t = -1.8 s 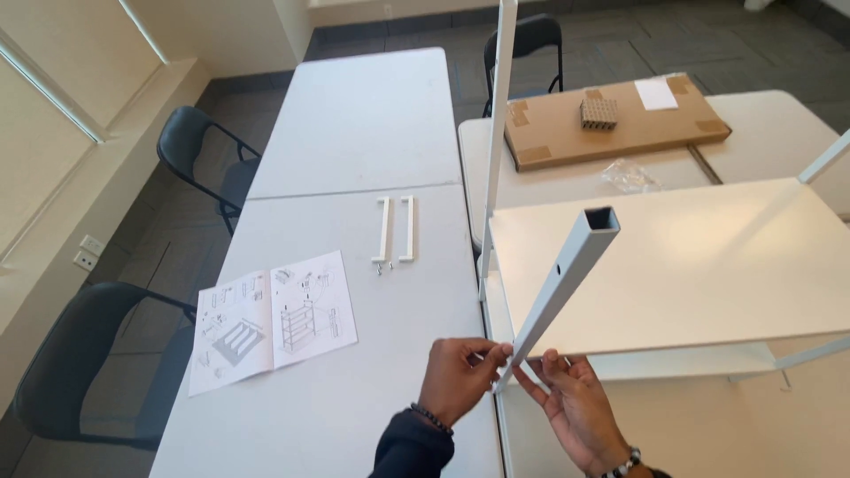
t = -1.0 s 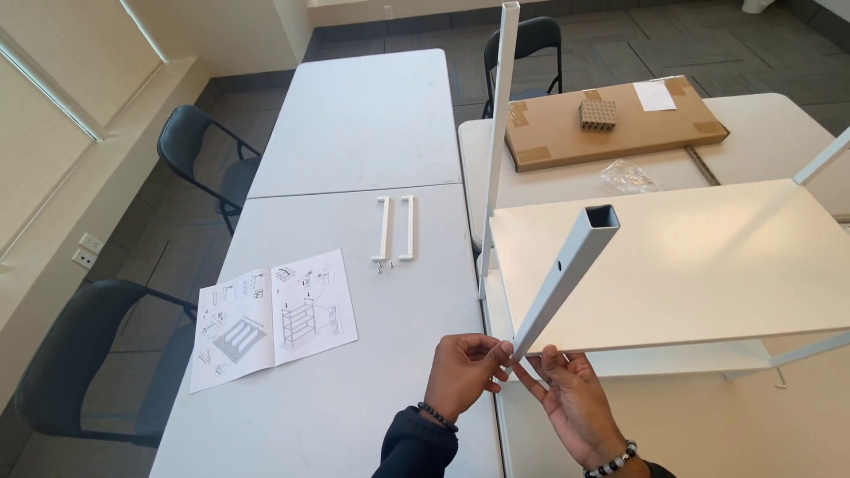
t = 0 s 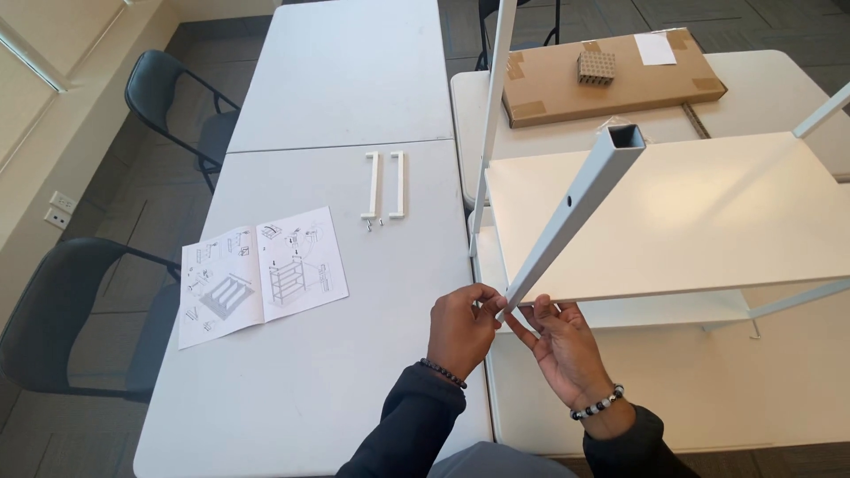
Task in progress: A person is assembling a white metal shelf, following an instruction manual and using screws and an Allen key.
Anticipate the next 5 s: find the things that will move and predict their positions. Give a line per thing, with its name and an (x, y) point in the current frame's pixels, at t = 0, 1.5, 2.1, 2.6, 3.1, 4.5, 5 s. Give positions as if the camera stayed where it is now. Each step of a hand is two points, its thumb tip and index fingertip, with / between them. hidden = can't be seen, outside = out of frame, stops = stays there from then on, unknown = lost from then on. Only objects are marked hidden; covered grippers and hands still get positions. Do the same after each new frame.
left hand: (498, 302)/(501, 308) (504, 312)/(506, 301) (505, 310)/(506, 301) (506, 304)/(503, 287) (507, 309)/(504, 285) (365, 268)/(368, 262) (379, 236)/(375, 232)
right hand: (537, 303)/(550, 306) (542, 305)/(550, 308) (542, 307)/(552, 312) (546, 305)/(549, 309) (536, 306)/(538, 312) (401, 305)/(402, 279) (410, 325)/(408, 288)

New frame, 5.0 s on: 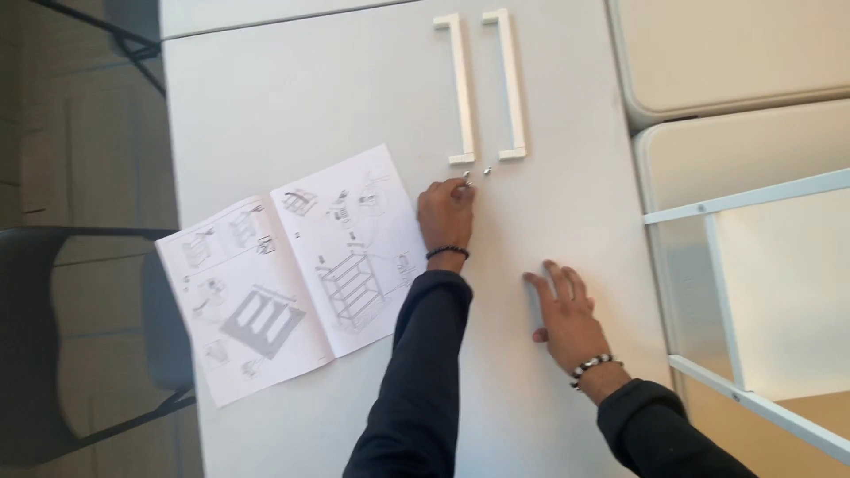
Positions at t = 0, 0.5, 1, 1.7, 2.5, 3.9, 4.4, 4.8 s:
small silver screw: (464, 185) (538, 224) outside outside outside outside outside outside
left hand: (470, 193)/(462, 185) (536, 238)/(532, 229) (832, 409)/(810, 371) outside outside outside outside outside
right hand: (539, 335)/(529, 278) (530, 336)/(525, 285) outside outside outside outside outside outside

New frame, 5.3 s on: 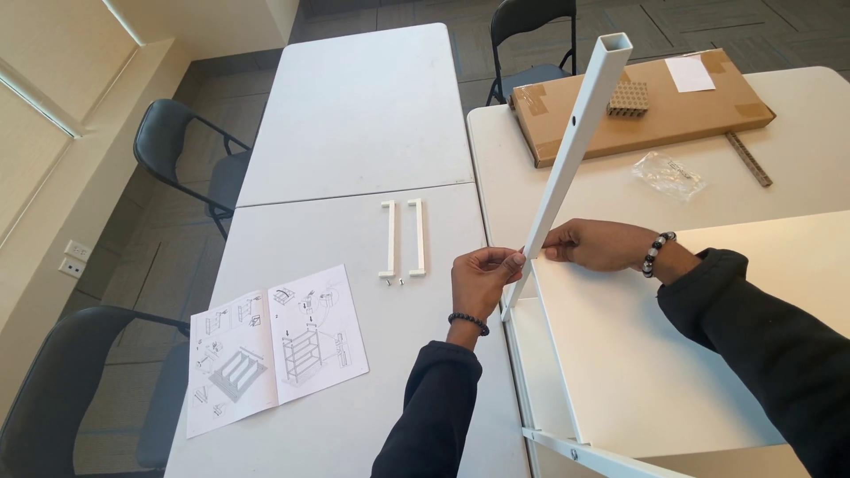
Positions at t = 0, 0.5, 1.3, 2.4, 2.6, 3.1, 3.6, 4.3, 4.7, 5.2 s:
right hand: (546, 249)/(533, 258) (551, 247)/(533, 257) (551, 248)/(537, 261) (548, 253)/(541, 264) (547, 250)/(537, 259) (549, 251)/(540, 259) (547, 253)/(543, 260) (547, 250)/(542, 257) (546, 252)/(543, 260) (546, 255)/(548, 269)

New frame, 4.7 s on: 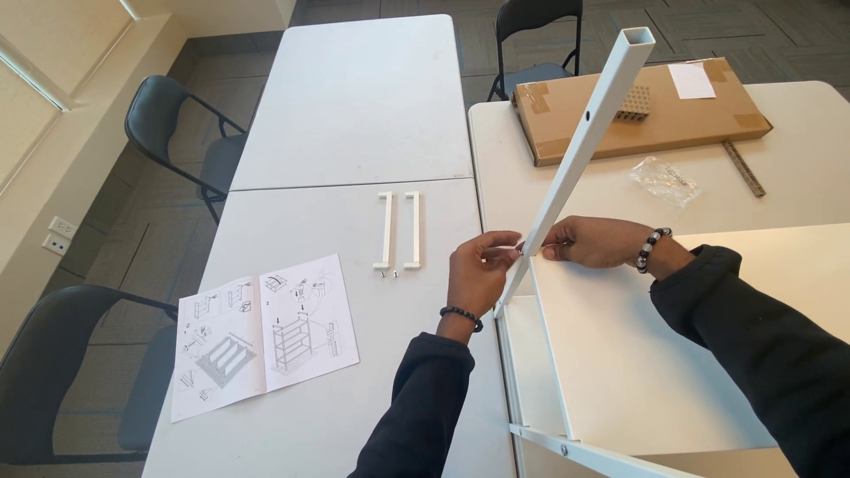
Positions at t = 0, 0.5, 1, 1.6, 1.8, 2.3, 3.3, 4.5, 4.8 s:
left hand: (518, 256)/(518, 238) (519, 261)/(519, 240) (521, 252)/(517, 238) (521, 259)/(520, 241) (519, 252)/(517, 241) (520, 257)/(523, 237) (521, 256)/(516, 225) (583, 476)/outside outside
right hand: (544, 252)/(539, 260) (543, 255)/(544, 269) (544, 251)/(540, 261) (542, 252)/(539, 262) (543, 251)/(539, 258) (543, 251)/(539, 258) (542, 251)/(540, 258) (685, 463)/(646, 413) outside

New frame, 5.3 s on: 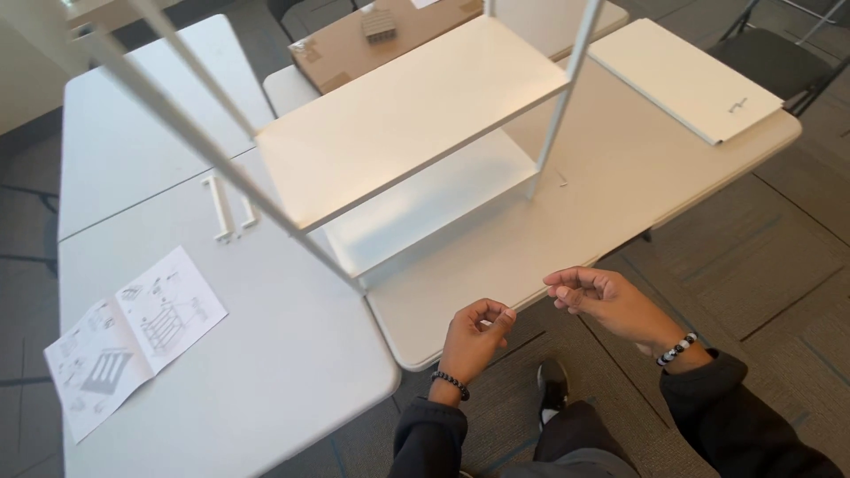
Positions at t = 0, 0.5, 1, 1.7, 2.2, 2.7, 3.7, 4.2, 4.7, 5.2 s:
L-shaped metal Allen key: (562, 181) (562, 181) (562, 181) (594, 156) (602, 108) (568, 94) (573, 99) (570, 100) (564, 89) (565, 68)
left hand: (514, 310)/(513, 317) (576, 214)/(576, 211) (557, 194)/(557, 196) (584, 156)/(589, 158) (608, 94)/(607, 101) (585, 48)/(570, 39) (567, 62)/(561, 40) (561, 69)/(564, 40) (564, 70)/(567, 40) (566, 62)/(566, 35)
right hand: (557, 293)/(547, 285) (615, 205)/(605, 205) (605, 186)/(594, 189) (607, 142)/(599, 142) (612, 103)/(603, 109) (579, 82)/(572, 94) (572, 81)/(568, 94) (581, 95)/(564, 90) (579, 91)/(569, 77) (588, 64)/(572, 56)

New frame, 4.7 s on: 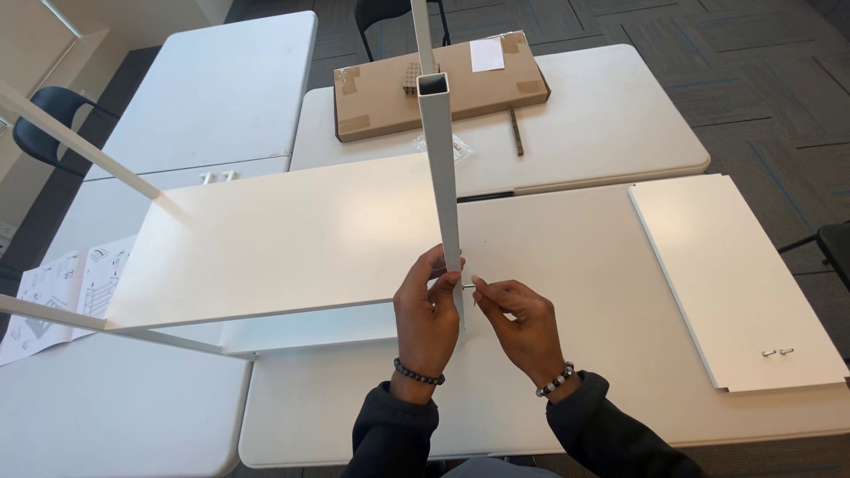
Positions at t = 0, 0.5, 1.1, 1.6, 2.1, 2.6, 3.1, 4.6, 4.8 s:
L-shaped metal Allen key: (473, 285) (473, 268) (474, 286) (473, 272) (480, 302) (474, 286) (474, 310) (477, 292) (479, 289)
left hand: (449, 281)/(456, 253) (448, 277)/(454, 249) (451, 275)/(454, 251) (454, 275)/(454, 247) (446, 288)/(453, 257) (447, 286)/(450, 256) (454, 300)/(458, 269) (465, 296)/(467, 269) (464, 293)/(465, 265)
right hand: (477, 302)/(473, 281) (482, 286)/(481, 260) (484, 292)/(480, 272) (467, 268)/(470, 256) (503, 296)/(474, 316) (495, 280)/(466, 279) (476, 292)/(470, 302) (481, 296)/(485, 323) (479, 291)/(486, 314)

